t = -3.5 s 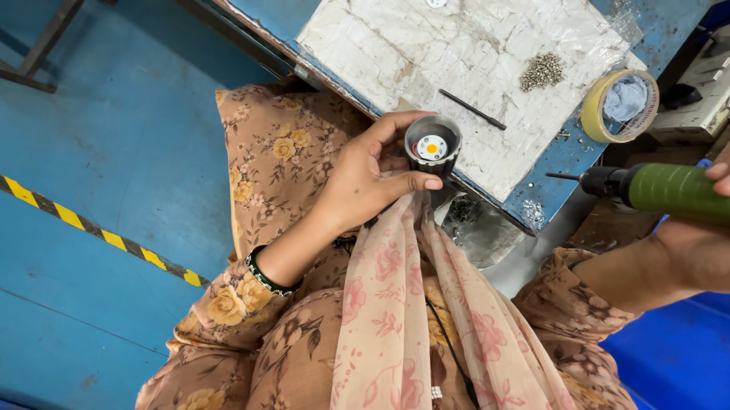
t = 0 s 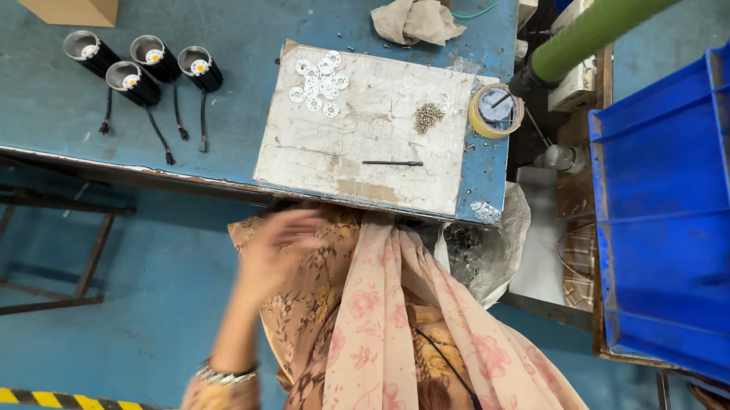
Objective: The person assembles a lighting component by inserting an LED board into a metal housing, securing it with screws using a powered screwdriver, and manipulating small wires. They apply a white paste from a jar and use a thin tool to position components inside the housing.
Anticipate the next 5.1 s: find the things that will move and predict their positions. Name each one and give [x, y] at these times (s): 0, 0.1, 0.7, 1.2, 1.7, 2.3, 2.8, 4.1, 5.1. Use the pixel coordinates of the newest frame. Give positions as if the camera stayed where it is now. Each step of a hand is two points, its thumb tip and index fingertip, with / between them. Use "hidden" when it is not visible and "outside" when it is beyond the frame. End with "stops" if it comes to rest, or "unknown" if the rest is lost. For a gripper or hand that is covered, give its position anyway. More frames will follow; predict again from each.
black cylindrical LED housing with cable: hidden [612, 281] [387, 251] [384, 260] [384, 263] [364, 235] [380, 206] [379, 175] [376, 166]
left hand: [312, 245]/[308, 210] [378, 271]/[378, 213] [398, 278]/[383, 229] [397, 282]/[383, 238] [395, 284]/[381, 239] [385, 250]/[346, 222] [369, 230]/[348, 204] [383, 164]/[374, 136] [328, 122]/[322, 104]

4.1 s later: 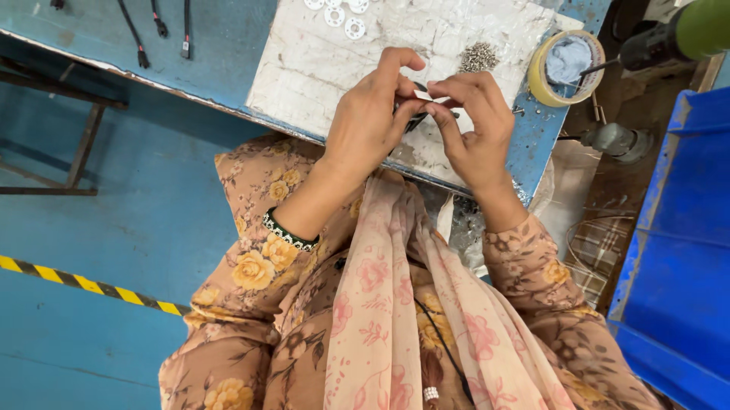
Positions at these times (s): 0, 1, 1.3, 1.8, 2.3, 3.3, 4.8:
black cylindrical LED housing with cable: [413, 116] [410, 99] stops
white round plastic LED holder: hidden [357, 19] [358, 13] [412, 80] [422, 81] [431, 117] [428, 138]
left hand: [420, 100]/[414, 62] [359, 33]/[354, 6] [357, 25]/[352, 10] [401, 83]/[401, 72] [415, 79]/[410, 72] [414, 128]/[410, 112] [407, 141]/[412, 131]
right hand: [429, 101]/[435, 86] [446, 80]/[443, 80] [445, 75]/[443, 72] [440, 78]/[436, 76] [437, 83]/[432, 79] [437, 114]/[446, 111] [435, 130]/[440, 129]

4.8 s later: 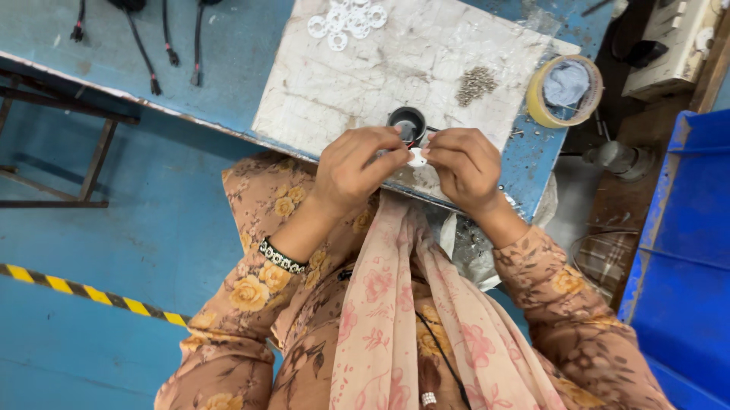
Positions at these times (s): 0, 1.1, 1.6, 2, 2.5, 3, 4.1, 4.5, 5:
white round plastic LED holder: [417, 157] [420, 140] [419, 138] [419, 138] [417, 138] [414, 136] [422, 142] stops
thin yellowish paste spatula: hidden [582, 97] [578, 86] [575, 84] [573, 95] [601, 80] [533, 112] [446, 137] [446, 141]
left hand: [398, 160]/[401, 151] [407, 137]/[407, 129] [404, 136]/[406, 128] [402, 137]/[406, 129] [402, 135]/[406, 127] [400, 134]/[402, 127] [402, 144]/[408, 137] [403, 151]/[404, 146] [407, 149]/[401, 146]
right hand: [425, 149]/[429, 149] [583, 97]/[587, 95] [582, 91]/[589, 80] [585, 87]/[589, 87] [587, 91]/[589, 85] [621, 81]/[624, 77] [559, 112]/[557, 106] [471, 138]/[474, 128] [470, 144]/[474, 133]

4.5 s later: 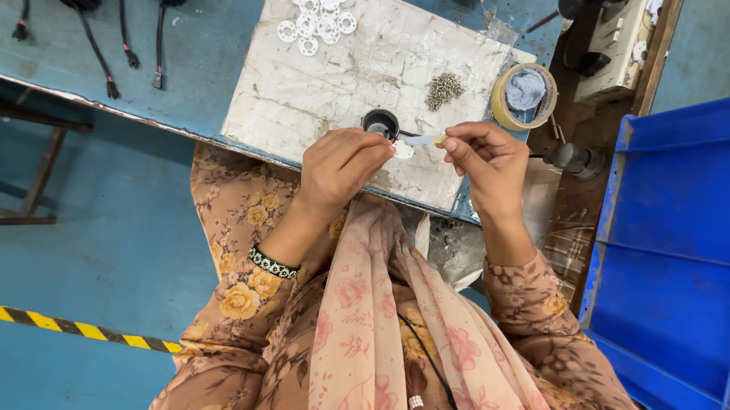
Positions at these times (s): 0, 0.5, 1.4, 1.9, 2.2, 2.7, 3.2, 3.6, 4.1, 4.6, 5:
white round plastic LED holder: [403, 149] [402, 148] [399, 150] [401, 151] [402, 152] [402, 151] [398, 125] [385, 112] stops
thin yellowish paste spatula: [425, 140] [425, 144] [415, 151] [420, 153] [428, 156] [463, 130] [542, 104] [547, 98] stops
left hand: [385, 154]/[386, 148] [388, 152]/[383, 149] [389, 153]/[382, 145] [390, 154]/[384, 146] [393, 157]/[385, 147] [391, 155]/[385, 147] [385, 134]/[378, 125] [377, 121]/[369, 116] [381, 127]/[370, 123] stops
right hand: [449, 141]/[452, 132] [448, 147]/[452, 137] [441, 158]/[436, 153] [452, 160]/[439, 156] [459, 158]/[449, 157] [484, 138]/[487, 131] [554, 109]/[549, 104] [431, 138]/[438, 119] [398, 125]/[402, 116] [399, 120]/[398, 118] [398, 117]/[398, 115]

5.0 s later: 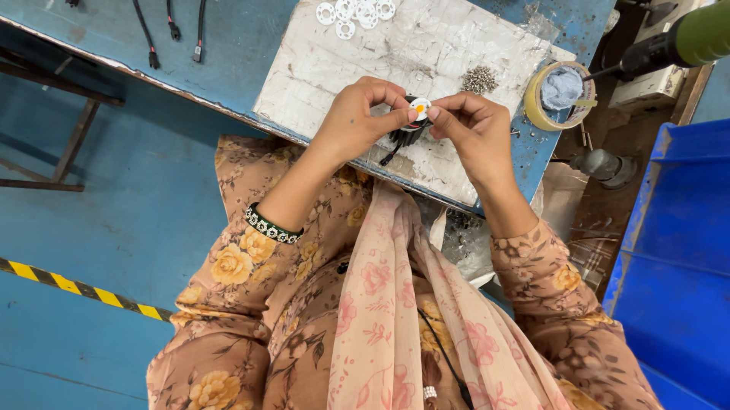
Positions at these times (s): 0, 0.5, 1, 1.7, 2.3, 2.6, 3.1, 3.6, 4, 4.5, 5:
black cylindrical LED housing with cable: [406, 126] [406, 126] [423, 118] [422, 113] [423, 114] [423, 162] [419, 210] [420, 209] [425, 215] stops
white round plastic LED holder: [420, 109] [424, 106] [441, 105] [450, 85] [454, 82] [459, 138] [450, 189] [442, 198] [447, 203] [454, 210] [447, 202]
left hand: [412, 117]/[404, 116] [394, 128]/[382, 112] [412, 143]/[404, 103] [408, 147]/[399, 103] [405, 146]/[398, 106] [397, 183]/[396, 156] [390, 224]/[396, 210] [395, 222]/[396, 207] [401, 225]/[410, 213] [404, 223]/[411, 210] [385, 233]/[383, 208]
right hand: [432, 110]/[431, 109] [436, 108]/[435, 105] [454, 105]/[452, 103] [462, 95]/[456, 100] [405, 140]/[458, 77] [402, 192]/[466, 110] [396, 240]/[458, 145] [395, 242]/[481, 148] [399, 246]/[485, 147] [402, 249]/[487, 154] [402, 246]/[489, 155]

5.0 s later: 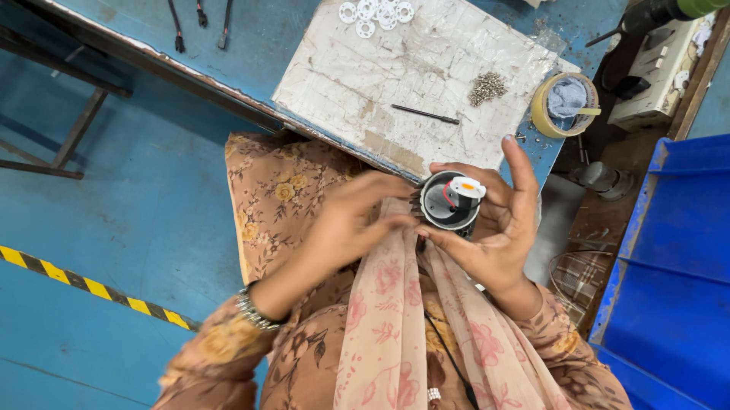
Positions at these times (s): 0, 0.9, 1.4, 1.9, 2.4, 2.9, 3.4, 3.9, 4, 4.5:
black cylindrical LED housing with cable: [447, 202] [432, 226] [429, 219] [431, 215] [433, 216] [435, 212] [433, 212] [438, 186] [440, 184] [449, 188]
white round plastic LED holder: [468, 187] [447, 196] [432, 202] [436, 196] [441, 196] [450, 190] [450, 187] [453, 193] [457, 190] [465, 186]
left hand: [404, 217]/[404, 193] [399, 216]/[427, 193] [410, 209]/[452, 183] [424, 201]/[431, 180] [428, 205]/[432, 178] [412, 212]/[436, 182] [436, 193]/[442, 169] [436, 201]/[439, 181] [435, 202]/[443, 179] [429, 196]/[458, 168]
right hand: [420, 230]/[511, 142] [414, 257]/[466, 149] [415, 250]/[471, 146] [418, 247]/[476, 144] [417, 249]/[475, 147] [414, 230]/[480, 154] [414, 239]/[476, 151] [424, 200]/[488, 144] [421, 195]/[489, 147] [428, 190]/[498, 156]

